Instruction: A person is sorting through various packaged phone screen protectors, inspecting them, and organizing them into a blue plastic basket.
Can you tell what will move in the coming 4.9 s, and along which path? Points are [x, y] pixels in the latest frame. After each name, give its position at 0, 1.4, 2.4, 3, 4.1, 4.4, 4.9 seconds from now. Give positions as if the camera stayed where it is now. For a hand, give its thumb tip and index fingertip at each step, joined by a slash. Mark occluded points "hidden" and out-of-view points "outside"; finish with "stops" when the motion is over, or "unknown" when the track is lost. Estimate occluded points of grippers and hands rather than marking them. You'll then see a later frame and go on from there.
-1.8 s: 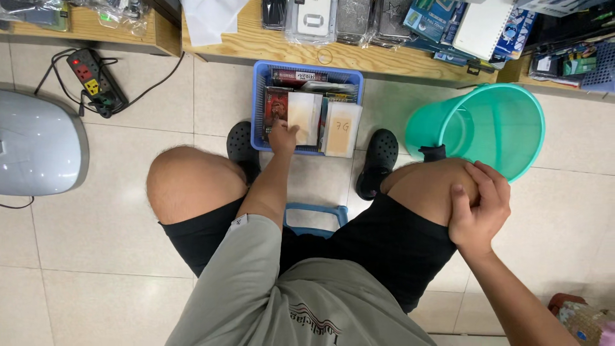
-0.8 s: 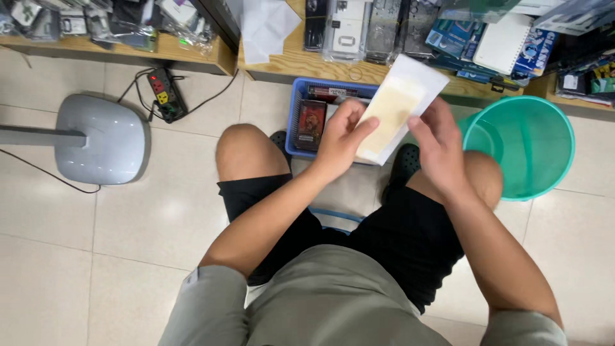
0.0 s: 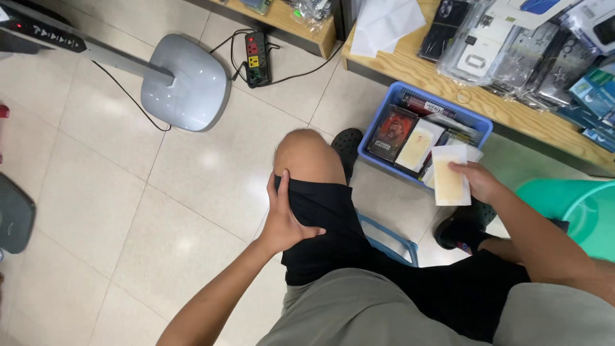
yellow screen protector with white frame: [448, 179] [542, 112] [528, 103] [544, 160] [541, 155] [535, 153] [519, 155]
plain white translucent sleeve: [451, 175] [554, 99] [528, 123] [540, 174] [511, 169] [507, 170] [492, 169]
left hand: [324, 234]/[283, 167] [557, 110]/[542, 101] [537, 115]/[528, 116] [550, 169]/[529, 170] [545, 131]/[564, 153] [535, 133]/[564, 152] [509, 137]/[544, 149]
right hand: [447, 163]/[446, 164] [526, 148]/[526, 146] [501, 157]/[497, 158] [598, 143]/[595, 148] [597, 126]/[596, 132] [599, 130]/[597, 125] [559, 184]/[606, 141]

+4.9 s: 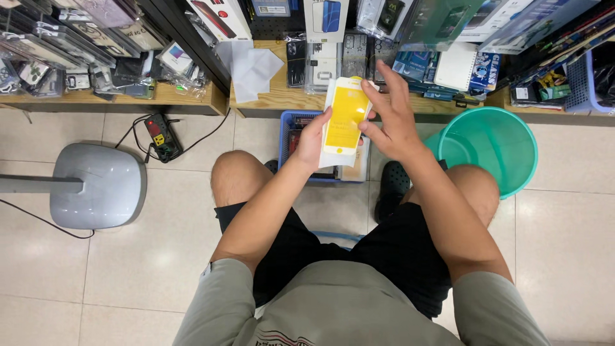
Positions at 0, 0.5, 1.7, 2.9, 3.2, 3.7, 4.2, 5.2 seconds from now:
yellow screen protector with white frame: [346, 117] [347, 138] [345, 157] [313, 135] [311, 135] [317, 140] [343, 158] [305, 135]
plain white translucent sleeve: [336, 135] [340, 156] [339, 173] [312, 148] [310, 146] [316, 149] [338, 168] [308, 146]
left hand: [331, 108]/[359, 108] [332, 129]/[354, 122] [332, 142]/[361, 144] [291, 122]/[328, 115] [288, 121]/[322, 113] [294, 124]/[328, 117] [328, 141]/[361, 145] [281, 119]/[317, 114]
right hand: [362, 122]/[363, 84] [361, 148]/[358, 101] [350, 159]/[345, 117] [321, 206]/[307, 178] [325, 207]/[311, 176] [342, 195]/[329, 164] [360, 171]/[355, 127] [333, 205]/[317, 174]

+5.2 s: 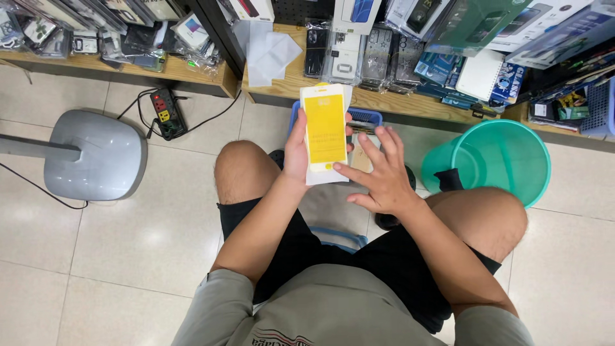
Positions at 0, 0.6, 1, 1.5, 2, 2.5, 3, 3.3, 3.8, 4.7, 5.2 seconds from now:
yellow screen protector with white frame: [325, 127] [358, 152] [364, 156] [353, 139] [327, 121] [348, 131] [376, 152] [416, 141] [404, 146] [415, 137] [430, 96]
plain white translucent sleeve: [326, 138] [353, 165] [353, 166] [343, 154] [326, 134] [339, 140] [366, 151] [337, 141] [339, 146] [361, 130] [362, 113]
left hand: [301, 108]/[339, 107] [343, 131]/[378, 138] [360, 141]/[381, 139] [344, 118]/[373, 118] [306, 104]/[345, 104] [338, 125]/[354, 110] [375, 151]/[376, 130] [334, 125]/[342, 119] [335, 127]/[345, 121] [359, 107]/[365, 115] [360, 93]/[366, 101]
right hand: [346, 203]/[333, 169] [383, 171]/[378, 128] [365, 173]/[363, 131] [348, 173]/[340, 130] [330, 200]/[314, 162] [359, 165]/[377, 120] [394, 142]/[383, 116] [452, 128]/[414, 97] [439, 122]/[407, 97] [453, 112]/[415, 87] [470, 72]/[440, 45]

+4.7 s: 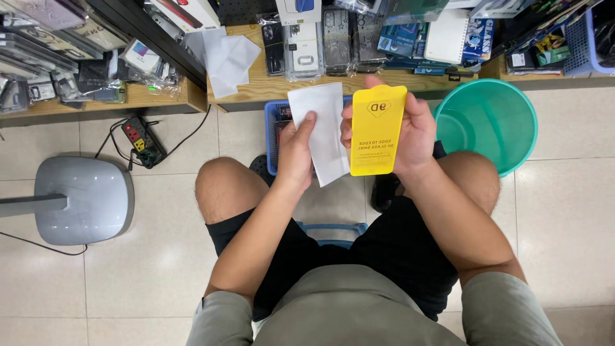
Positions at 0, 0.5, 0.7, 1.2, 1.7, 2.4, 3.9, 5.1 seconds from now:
yellow screen protector with white frame: [377, 130] [385, 73] [386, 59] [379, 51] [378, 68] [378, 65] [326, 90] [314, 116]
plain white translucent sleeve: [322, 133] [324, 97] [329, 82] [328, 84] [322, 98] [328, 96] [326, 112] [311, 104]
left hand: [314, 110]/[323, 116] [317, 91]/[326, 98] [325, 86]/[332, 91] [325, 96]/[329, 91] [328, 113]/[329, 110] [322, 102]/[327, 100] [336, 108]/[333, 116] [306, 90]/[300, 83]
right hand: [409, 97]/[366, 78] [421, 50]/[385, 26] [422, 37]/[384, 14] [414, 30]/[374, 21] [419, 49]/[383, 28] [420, 39]/[380, 20] [358, 58]/[338, 63] [335, 109]/[335, 111]

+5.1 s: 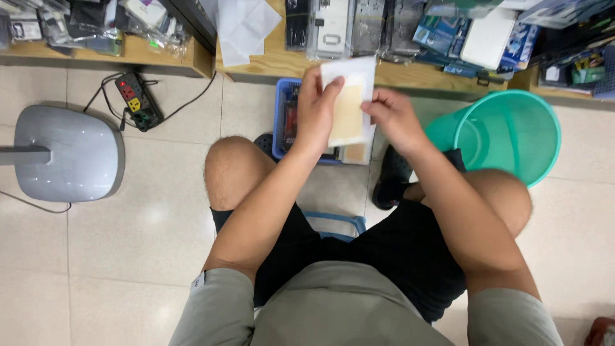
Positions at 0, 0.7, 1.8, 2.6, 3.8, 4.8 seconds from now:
yellow screen protector with white frame: [346, 113] [359, 139] [353, 144] [353, 144] hidden hidden
plain white translucent sleeve: [348, 101] [360, 137] [353, 143] [353, 143] hidden hidden
yellow screen protector with white frame: hidden [320, 139] [309, 119] [306, 86] hidden [549, 119]
white translucent sleeve marked 8G: hidden [321, 138] [310, 116] [308, 74] hidden [583, 169]
left hand: [338, 79]/[332, 70] [308, 91]/[301, 79] [297, 90]/[297, 84] [300, 64]/[293, 46] [351, 97]/[355, 114] [381, 148]/[383, 161]
right hand: [363, 104]/[363, 105] [374, 138]/[374, 144] [315, 144]/[323, 143] [325, 97]/[326, 87] [351, 136]/[348, 128] [437, 84]/[438, 89]

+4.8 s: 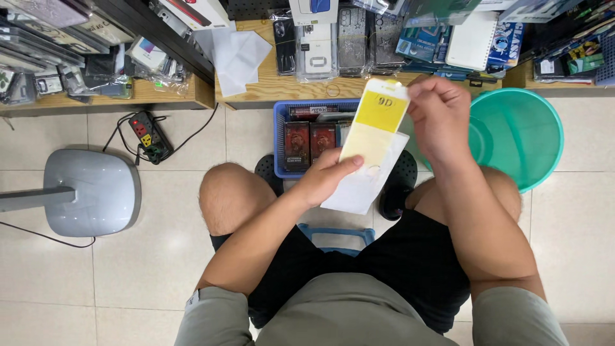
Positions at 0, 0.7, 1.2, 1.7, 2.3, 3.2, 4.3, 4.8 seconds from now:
yellow screen protector with white frame: [374, 130] [358, 142] [344, 147] [337, 143] [310, 134] [341, 152] [293, 126] [303, 134]
white translucent sleeve marked 8G: [365, 171] [346, 157] [339, 157] [334, 150] [307, 134] [334, 145] [288, 123] [300, 127]
left hand: [362, 158]/[367, 171] [339, 130]/[373, 136] [323, 128]/[364, 132] [315, 125]/[351, 123] [285, 114]/[326, 110] [326, 134]/[361, 126] [262, 110]/[309, 105] [273, 116]/[319, 111]
right hand: [411, 91]/[412, 96] [386, 103]/[386, 111] [376, 130]/[373, 89] [353, 158]/[337, 110] [323, 211]/[303, 172] [337, 174]/[323, 125] [322, 204]/[304, 167] [340, 200]/[319, 158]

